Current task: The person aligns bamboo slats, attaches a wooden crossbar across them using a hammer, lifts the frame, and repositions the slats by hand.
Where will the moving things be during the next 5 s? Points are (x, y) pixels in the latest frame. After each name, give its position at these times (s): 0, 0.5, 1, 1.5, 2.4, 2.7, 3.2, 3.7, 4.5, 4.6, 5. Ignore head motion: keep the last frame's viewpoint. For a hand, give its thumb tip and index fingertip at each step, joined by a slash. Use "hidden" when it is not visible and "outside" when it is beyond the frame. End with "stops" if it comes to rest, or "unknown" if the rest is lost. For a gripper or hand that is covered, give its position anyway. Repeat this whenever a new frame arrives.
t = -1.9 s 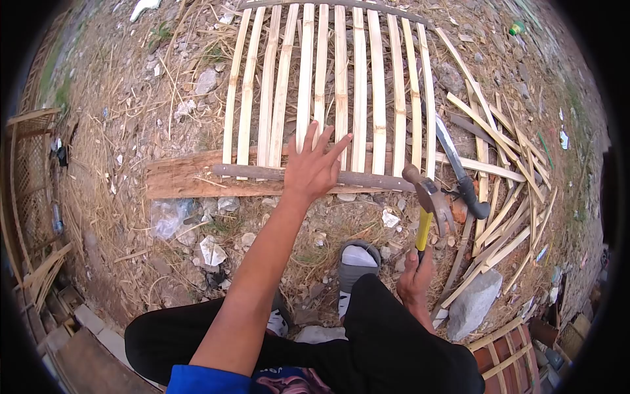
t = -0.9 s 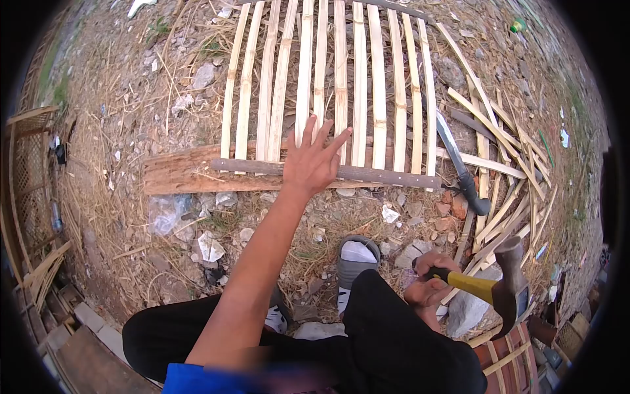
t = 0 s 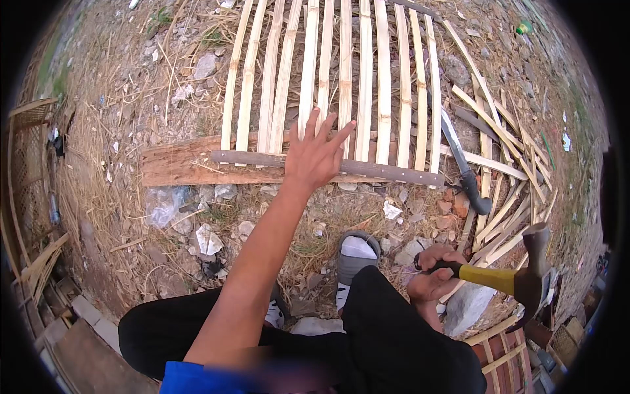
yellow-handled claw hammer: (487, 278) (398, 215) (412, 203) (420, 213) (432, 232) (437, 233) (439, 237) stops
bamboo slat frame with crossbars: (337, 77) (337, 77) (338, 78) (340, 79) (367, 69) (387, 39) outside hidden hidden hidden hidden
left hand: (333, 147)/(350, 122) (335, 149)/(353, 123) (332, 143)/(351, 117) (336, 148)/(352, 123) (359, 179)/(354, 150) (365, 150)/(364, 105) (386, 14)/outside unknown
right hand: (428, 255)/(427, 246) (393, 241)/(398, 239) (400, 231)/(404, 230) (407, 238)/(410, 237) (421, 265)/(438, 254) (420, 257)/(434, 245) (417, 256)/(425, 248) (412, 256)/(419, 248) unknown

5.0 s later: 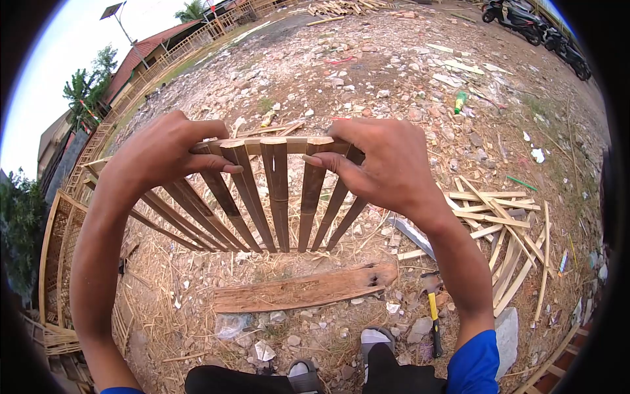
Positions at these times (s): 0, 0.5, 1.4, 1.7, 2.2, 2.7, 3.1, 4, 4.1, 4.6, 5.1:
yellow-handled claw hammer: (434, 311) (434, 311) (434, 311) (434, 311) (434, 310) (430, 305) (400, 303) (394, 299) (395, 296) (394, 297) (395, 290)
bamboo slat frame with crossbars: (270, 205) (268, 255) (308, 266) stops
left hand: (227, 171)/(215, 151) (299, 191)/(293, 170) (362, 258)/(365, 240) (342, 273)/(338, 259) stops
right hand: (315, 163)/(345, 152) (350, 228)/(366, 233) (378, 292)/(383, 296) (393, 300)/(403, 290) (429, 322)/(440, 315) (426, 316)/(430, 314) (404, 310)/(407, 302) (400, 303)/(405, 294) (400, 299)/(405, 290) (400, 300)/(406, 294) (398, 293)/(403, 293)

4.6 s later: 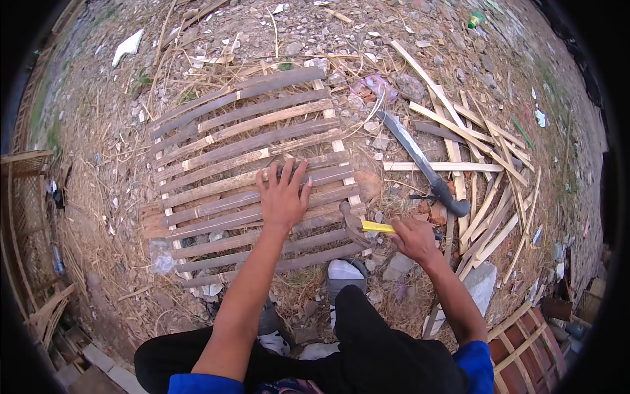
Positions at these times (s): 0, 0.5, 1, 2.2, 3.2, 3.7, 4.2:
yellow-handled claw hammer: (380, 228) (386, 221) (385, 205) (417, 219) (428, 245) (420, 244) (420, 244)
left hand: (308, 182)/(303, 160) (308, 182)/(303, 160) (308, 182)/(303, 162) (308, 181)/(302, 161) (316, 190)/(312, 176) (316, 188)/(309, 171) (316, 183)/(299, 157)
right hand: (388, 233)/(395, 225) (390, 226)/(394, 226) (389, 219)/(395, 224) (405, 231)/(405, 223) (419, 257)/(424, 252) (416, 257)/(424, 248) (389, 256)/(393, 244)

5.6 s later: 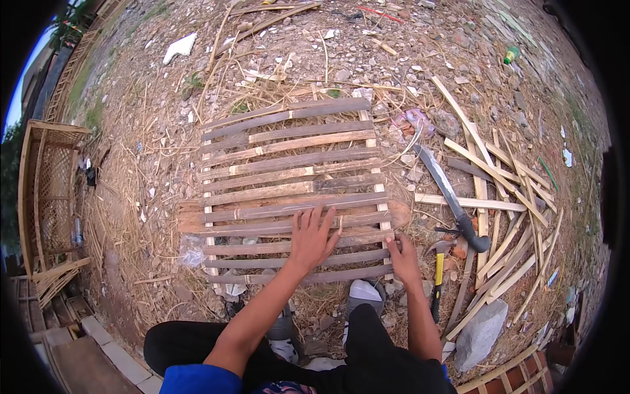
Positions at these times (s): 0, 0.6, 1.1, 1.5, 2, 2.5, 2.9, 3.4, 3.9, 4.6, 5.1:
bamboo slat frame with crossbars: (293, 187) (297, 186) (296, 187) (295, 183) (332, 6) (373, 28) (341, 137) (347, 161) (354, 158) stops
left hand: (339, 231)/(332, 208) (324, 234)/(318, 215) (188, 230)/(181, 238) (160, 235)/(172, 237) (184, 216)/(200, 216) (141, 149)/(162, 135) (197, 195)/(213, 186) (256, 192)/(255, 193) (264, 184)/(264, 186) (268, 191)/(259, 178) (339, 246)/(345, 223)
right hand: (389, 239)/(393, 237) (346, 249)/(348, 224) (340, 275)/(328, 259) (357, 278)/(331, 270) (495, 140)/(485, 96) (572, 194)/(561, 133) (451, 209)/(445, 188) (431, 194)/(430, 184) (435, 188)/(432, 187) (418, 216)/(422, 201) (375, 246)/(382, 227)

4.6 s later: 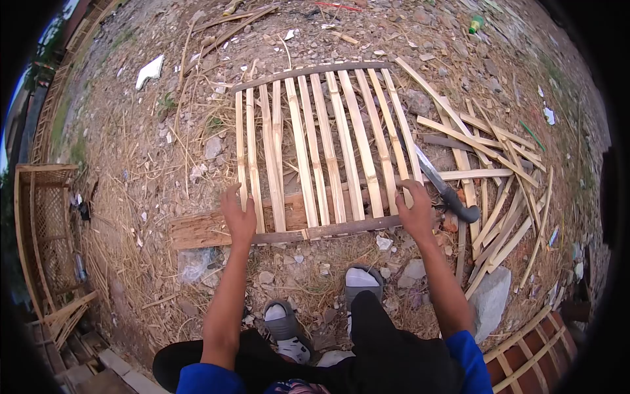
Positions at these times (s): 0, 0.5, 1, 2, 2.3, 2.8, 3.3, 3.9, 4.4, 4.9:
left hand: (250, 197)/(239, 185) (326, 238)/(328, 215) (325, 232)/(326, 209) (330, 229)/(327, 210) (330, 228)/(329, 210) (332, 227)/(331, 210) (335, 226)/(334, 210) (340, 226)/(335, 202) (311, 211)/(298, 190) (284, 206)/(264, 186)
right hand: (398, 197)/(401, 182) (361, 233)/(365, 213) (362, 227)/(367, 209) (368, 223)/(368, 209) stops

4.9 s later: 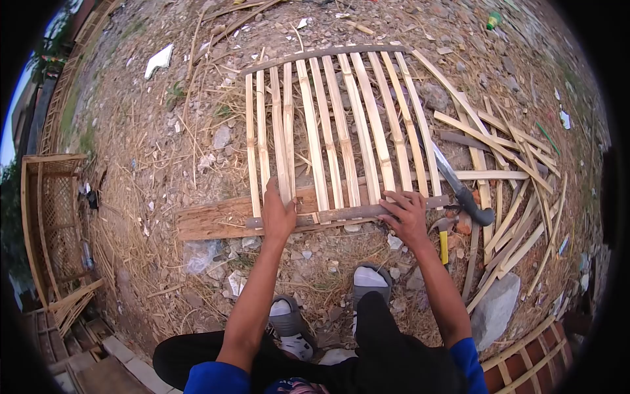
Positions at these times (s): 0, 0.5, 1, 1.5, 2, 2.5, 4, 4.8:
left hand: (293, 200)/(273, 178) (293, 204)/(278, 167) (292, 202)/(283, 162) (289, 201)/(287, 177) (291, 205)/(292, 184) (291, 205)/(293, 190) (309, 219)/(300, 188) (301, 209)/(296, 187)
right hand: (382, 218)/(383, 203) (382, 219)/(382, 203) (382, 219)/(382, 203) (382, 218)/(383, 202) (382, 220)/(382, 202) (382, 219)/(383, 203) (381, 220)/(382, 204) (394, 190)/(403, 172)

